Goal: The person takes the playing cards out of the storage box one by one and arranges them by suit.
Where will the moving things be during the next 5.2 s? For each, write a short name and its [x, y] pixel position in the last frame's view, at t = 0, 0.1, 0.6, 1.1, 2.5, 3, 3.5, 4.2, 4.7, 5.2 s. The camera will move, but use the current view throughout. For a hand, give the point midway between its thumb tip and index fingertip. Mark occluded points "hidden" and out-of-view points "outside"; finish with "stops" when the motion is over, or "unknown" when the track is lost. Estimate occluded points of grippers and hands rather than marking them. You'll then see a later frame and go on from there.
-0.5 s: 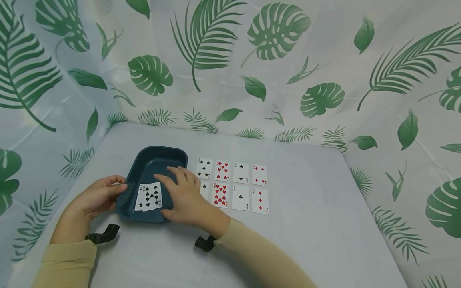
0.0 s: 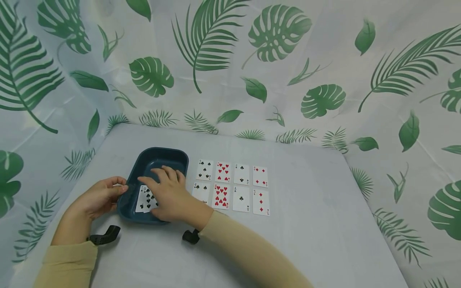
nine of spades card: [150, 198] [150, 198] [150, 198] [150, 198] [145, 200] [146, 199] [146, 198] [160, 197] [171, 198] [188, 199]
right hand: [154, 194] [151, 194] [148, 197] [154, 197] [154, 200] [152, 196] [152, 195] [165, 196] [176, 196] [192, 197]

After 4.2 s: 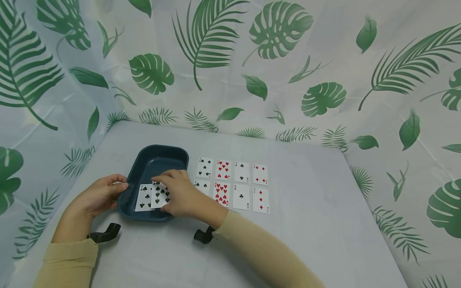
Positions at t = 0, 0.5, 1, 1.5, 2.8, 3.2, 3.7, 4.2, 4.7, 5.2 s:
nine of spades card: [161, 194] [172, 196] [189, 196] [200, 201] [195, 220] [194, 225] stops
right hand: [165, 194] [177, 194] [192, 195] [205, 200] [199, 220] [201, 210] [194, 202] [173, 196] [155, 195] [149, 194]

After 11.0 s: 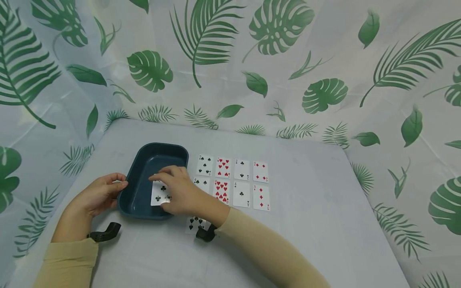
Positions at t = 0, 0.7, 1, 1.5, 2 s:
five of clubs card: [161, 193] [191, 196] [203, 201] [222, 209] [235, 218]
right hand: [164, 191] [194, 196] [206, 200] [225, 208] [239, 216]

